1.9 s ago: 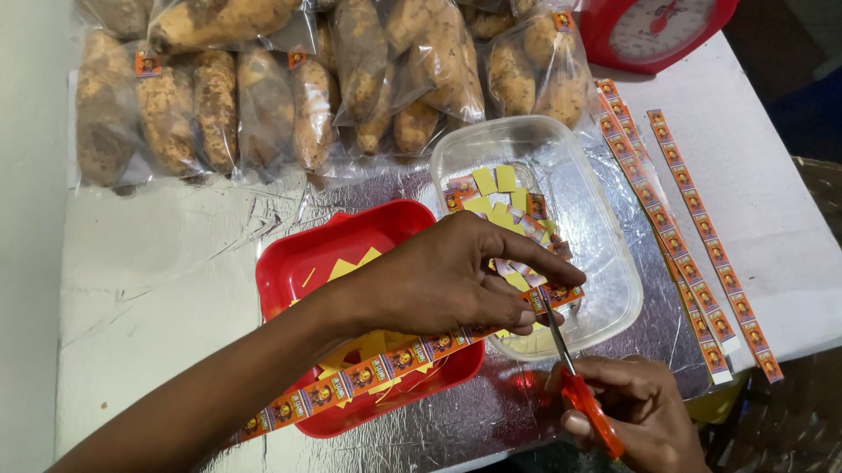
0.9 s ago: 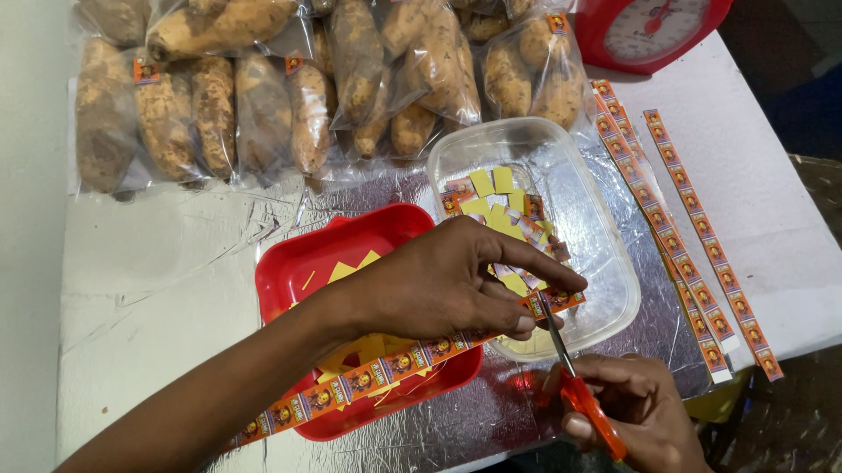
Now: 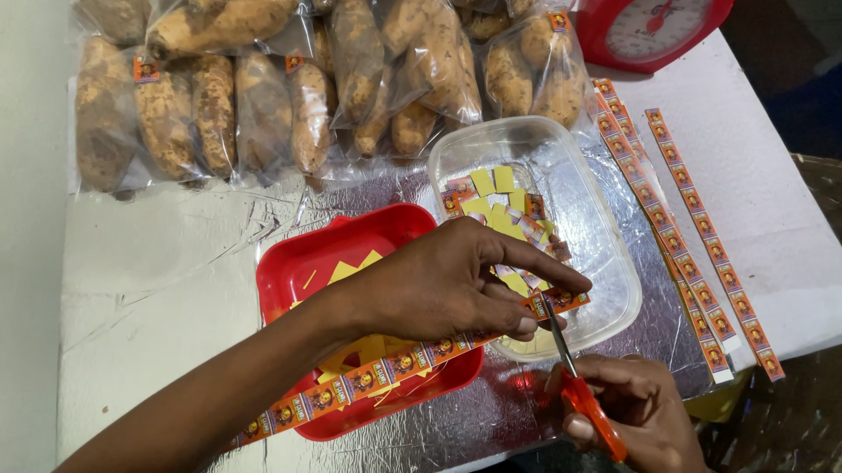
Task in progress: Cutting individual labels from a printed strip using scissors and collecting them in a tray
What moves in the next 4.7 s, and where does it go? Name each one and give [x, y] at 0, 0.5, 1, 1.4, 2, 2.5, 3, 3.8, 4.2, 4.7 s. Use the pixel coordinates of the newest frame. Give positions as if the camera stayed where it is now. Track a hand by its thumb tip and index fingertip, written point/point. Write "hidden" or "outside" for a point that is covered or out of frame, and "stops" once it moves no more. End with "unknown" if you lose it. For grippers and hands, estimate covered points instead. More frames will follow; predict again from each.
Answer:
red-handled scissors: [575, 385] [574, 384] [572, 383] [572, 384] [573, 385] [594, 380] [588, 382] [582, 379] [588, 389] [503, 449]
orange printed label strip: [405, 363] [405, 362] [405, 364] [406, 365] [405, 366] [399, 367] [399, 365] [402, 329] [346, 414] [373, 377]
left hand: [537, 325]/[583, 292] [535, 327]/[583, 291] [533, 331]/[584, 296] [532, 336]/[588, 296] [536, 332]/[588, 296] [544, 329]/[580, 260] [557, 321]/[569, 270] [590, 204]/[583, 199] [426, 398]/[440, 393] [393, 389]/[406, 390]
right hand: [566, 420]/[542, 392] [562, 418]/[539, 392] [559, 418]/[536, 388] [563, 418]/[541, 389] [560, 422]/[550, 384] [591, 421]/[568, 398] [583, 425]/[557, 390] [574, 420]/[548, 387] [561, 423]/[559, 380] outside/[477, 464]

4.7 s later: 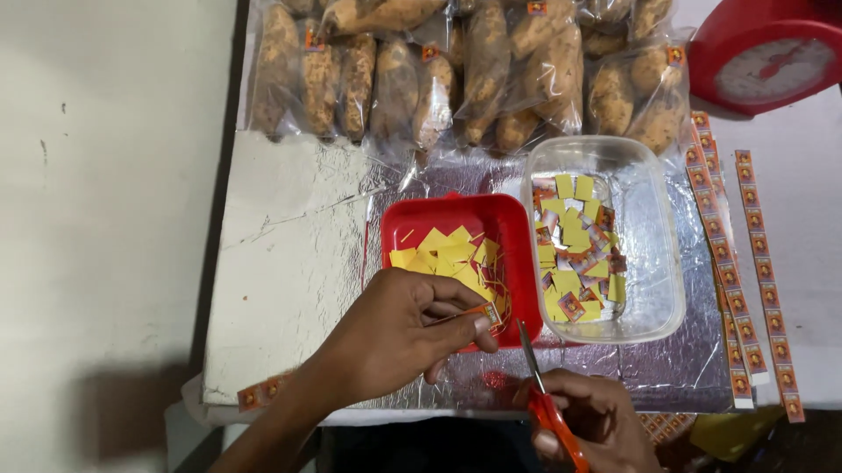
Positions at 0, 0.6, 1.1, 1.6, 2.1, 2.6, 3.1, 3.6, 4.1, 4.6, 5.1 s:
red-handled scissors: [543, 399] [528, 374] [526, 373] [524, 372] [523, 377] stops
orange printed label strip: [471, 314] [485, 288] [474, 280] [475, 283] [474, 284] [478, 285] [482, 291] [482, 293] [485, 297] stops
left hand: [488, 325]/[492, 330] [489, 298]/[490, 318] [477, 286]/[480, 310] [478, 292]/[480, 314] [479, 291]/[479, 317] [482, 293]/[482, 318] [485, 301]/[483, 322] [486, 302]/[485, 326] [489, 307]/[486, 333] [489, 310]/[489, 328] [491, 312]/[494, 327]
right hand: [527, 434]/[519, 406] [524, 409]/[504, 383] [526, 407]/[509, 369] [518, 407]/[502, 370] [518, 411]/[505, 373] [512, 409]/[500, 384] [513, 408]/[501, 373] [511, 411]/[501, 371] [517, 414]/[503, 372] [513, 408]/[509, 364] [518, 411]/[509, 369]

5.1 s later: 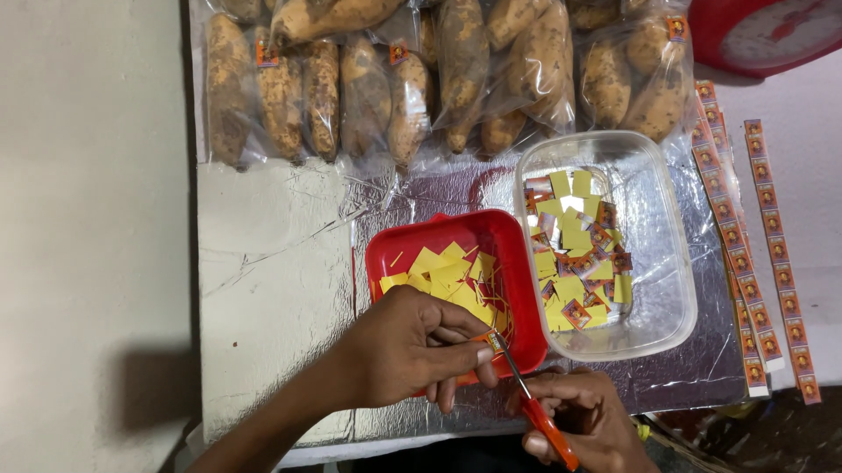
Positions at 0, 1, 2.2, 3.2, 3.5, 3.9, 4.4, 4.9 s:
red-handled scissors: [530, 405] [530, 401] [536, 405] [626, 388] [617, 384] stops
orange printed label strip: [485, 340] [489, 343] [512, 290] [510, 319] [509, 326] [509, 327] [512, 329] [516, 328]
left hand: [490, 357]/[495, 367] [496, 359]/[497, 374] [504, 297]/[518, 291] [618, 310]/[658, 283] [609, 317]/[652, 294] [612, 321]/[650, 295] [615, 320]/[653, 294] [608, 319]/[654, 293]
right hand: [528, 437]/[516, 393] [529, 438]/[512, 391] [538, 438]/[517, 400] [625, 425]/[592, 390] [614, 421]/[587, 383] [608, 418]/[586, 385] [603, 418]/[583, 381] [609, 418]/[588, 390]

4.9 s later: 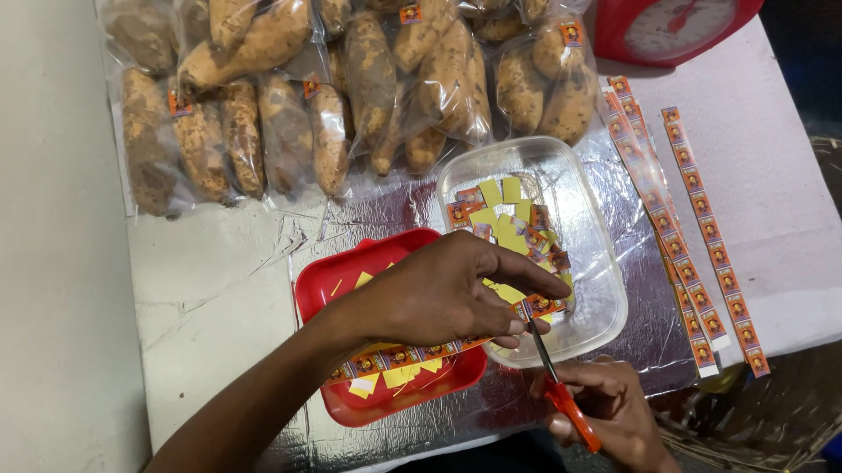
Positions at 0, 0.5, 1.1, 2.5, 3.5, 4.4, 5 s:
red-handled scissors: [555, 388] [557, 388] [556, 387] [556, 387] [555, 387] [565, 394] [525, 422]
orange printed label strip: [437, 348] [440, 352] [439, 354] [444, 358] [444, 361] [521, 317] [416, 344]
left hand: [521, 328]/[565, 296] [522, 330]/[569, 301] [522, 330]/[569, 303] [531, 338]/[572, 310] [530, 340]/[572, 311] [527, 330]/[524, 311] [432, 355]/[434, 363]
right hand: [550, 423]/[533, 395] [550, 422]/[532, 393] [551, 422]/[532, 394] [548, 421]/[531, 392] [542, 417]/[527, 392] [560, 431]/[540, 404] [515, 459]/[500, 421]

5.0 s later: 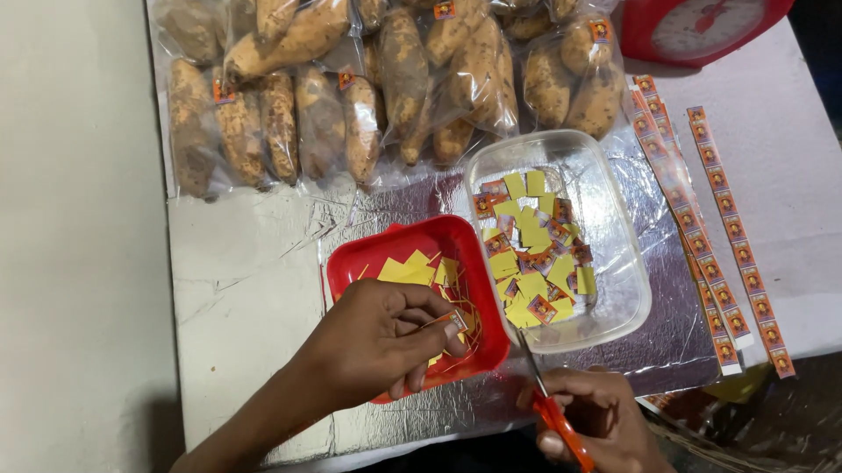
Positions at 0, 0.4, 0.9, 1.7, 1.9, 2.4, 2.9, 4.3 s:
red-handled scissors: [546, 403] [520, 402] [510, 397] stops
left hand: [460, 330]/[461, 339] [459, 330]/[467, 337] [451, 327]/[459, 337] [450, 328]/[456, 339] [447, 328]/[458, 333] [449, 332]/[460, 336] [460, 341]/[461, 354] [460, 345]/[461, 361]
right hand: [537, 439]/[522, 403] [519, 440]/[505, 393] [507, 437]/[488, 406] [505, 431]/[491, 402] [507, 432]/[495, 393] stops

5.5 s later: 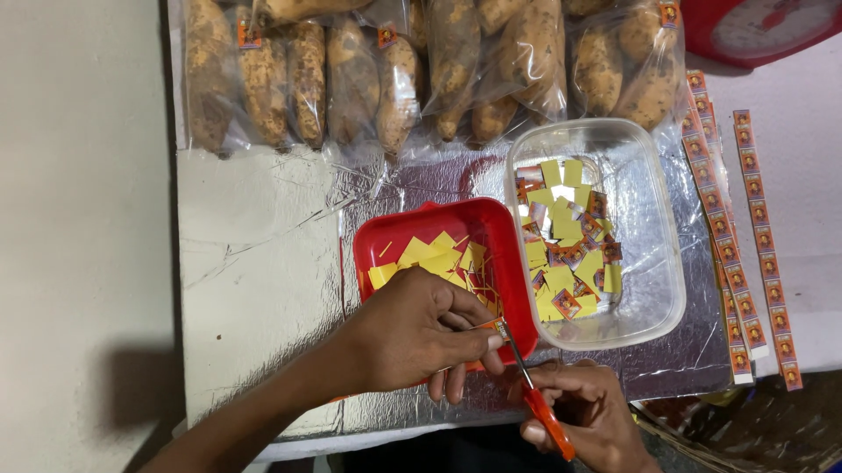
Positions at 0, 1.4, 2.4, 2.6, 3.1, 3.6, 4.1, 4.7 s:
red-handled scissors: [533, 394] [531, 393] [630, 393] [644, 391] [636, 382] [624, 380] stops
orange printed label strip: [489, 325] [489, 330] [481, 353] [524, 328] [534, 317] [523, 315] [520, 316] [527, 317]
left hand: [503, 341]/[501, 353] [504, 345]/[498, 361] [605, 316]/[662, 300] [635, 312]/[689, 290] [629, 305]/[686, 290] [617, 301]/[671, 292] [614, 305]/[668, 295] [623, 310]/[674, 294]
right hand: [523, 427]/[516, 382] [520, 426]/[515, 380] [625, 426]/[599, 394] [640, 425]/[611, 395] [634, 415]/[605, 386] [618, 414]/[597, 384] [612, 411]/[591, 377] [619, 414]/[595, 382]

